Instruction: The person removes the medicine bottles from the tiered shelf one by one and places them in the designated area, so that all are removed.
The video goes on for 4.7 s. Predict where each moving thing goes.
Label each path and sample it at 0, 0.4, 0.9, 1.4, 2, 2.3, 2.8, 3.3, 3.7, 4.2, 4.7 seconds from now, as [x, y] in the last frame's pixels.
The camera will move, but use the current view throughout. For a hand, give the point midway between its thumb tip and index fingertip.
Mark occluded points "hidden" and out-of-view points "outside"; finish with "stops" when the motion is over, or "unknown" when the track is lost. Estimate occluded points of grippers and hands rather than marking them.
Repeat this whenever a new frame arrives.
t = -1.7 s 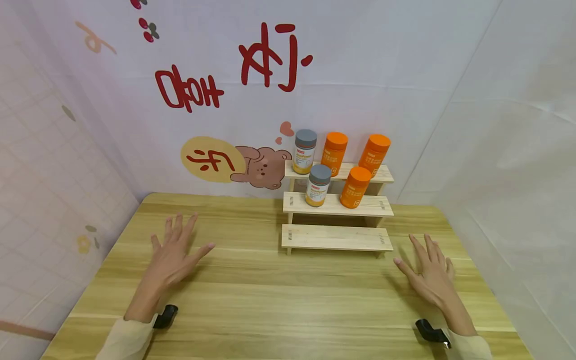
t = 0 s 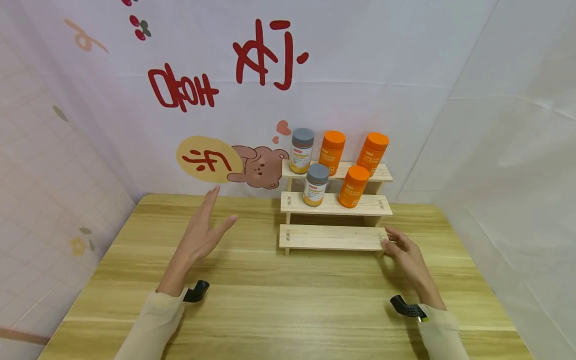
left hand: [224, 202] [232, 193] [239, 185] [245, 175] [259, 162] [263, 159] [274, 152] [285, 146] [293, 141] [299, 141] [304, 142]

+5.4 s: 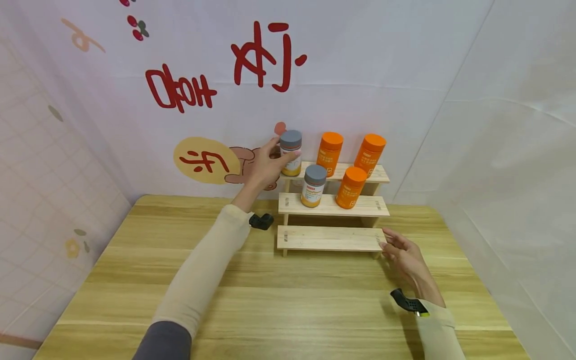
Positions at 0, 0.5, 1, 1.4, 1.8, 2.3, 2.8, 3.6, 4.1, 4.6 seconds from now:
white bottle with gray cap: [291, 153] [278, 159] [264, 166] [257, 174] [253, 184] [251, 198] [252, 209] stops
left hand: [295, 144] [281, 150] [265, 156] [257, 166] [254, 177] [250, 189] [252, 201] [251, 205] [248, 195] [250, 180]

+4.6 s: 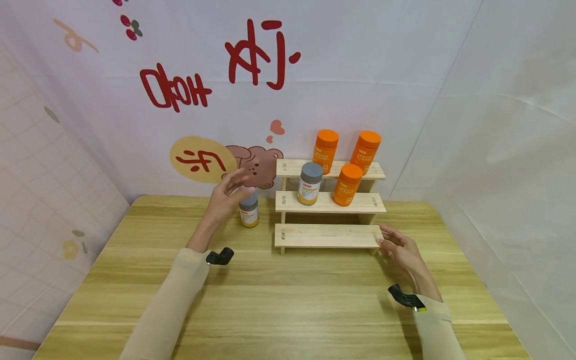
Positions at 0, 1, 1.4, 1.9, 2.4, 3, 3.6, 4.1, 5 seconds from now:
orange medicine bottle: [325, 152] [325, 152] [325, 152] [325, 152] [325, 152] [325, 152] [317, 147] [300, 145] [274, 155]
left hand: [246, 179] [273, 153] [286, 146] [304, 142] [320, 140] [328, 140] [319, 135] [302, 133] [274, 145]

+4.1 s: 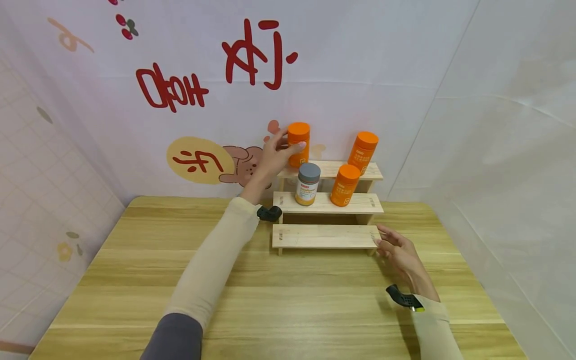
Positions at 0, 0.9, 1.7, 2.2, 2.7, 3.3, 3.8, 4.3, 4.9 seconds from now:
orange medicine bottle: [298, 145] [270, 155] [240, 167] [226, 177] [217, 190] [216, 203] [216, 209] stops
left hand: [300, 133] [271, 146] [239, 158] [225, 169] [216, 181] [214, 196] [214, 203] [215, 205] [210, 193]

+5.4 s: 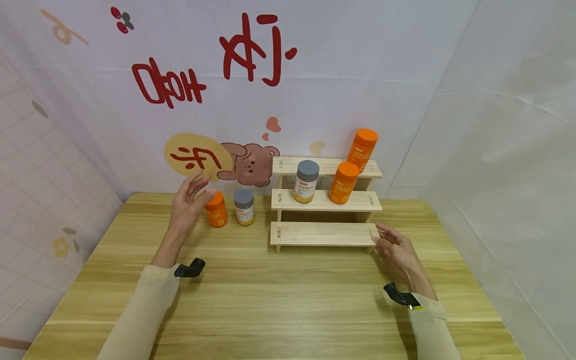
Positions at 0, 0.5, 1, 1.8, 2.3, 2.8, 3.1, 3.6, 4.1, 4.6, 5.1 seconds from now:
left hand: [204, 181] [208, 170] [224, 164] [257, 147] [279, 138] [303, 133] [314, 129] [338, 126] [359, 129] [368, 138] [366, 140]

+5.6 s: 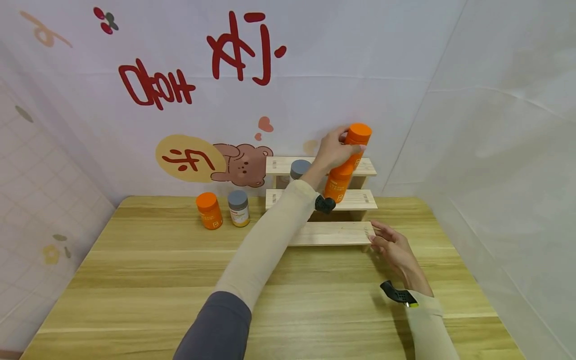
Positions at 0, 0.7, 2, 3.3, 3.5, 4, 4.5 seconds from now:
orange medicine bottle: [355, 146] [347, 135] [325, 126] [278, 146] [274, 151] [258, 166] [245, 183]
left hand: [360, 134] [353, 123] [330, 113] [280, 136] [274, 141] [257, 156] [243, 176]

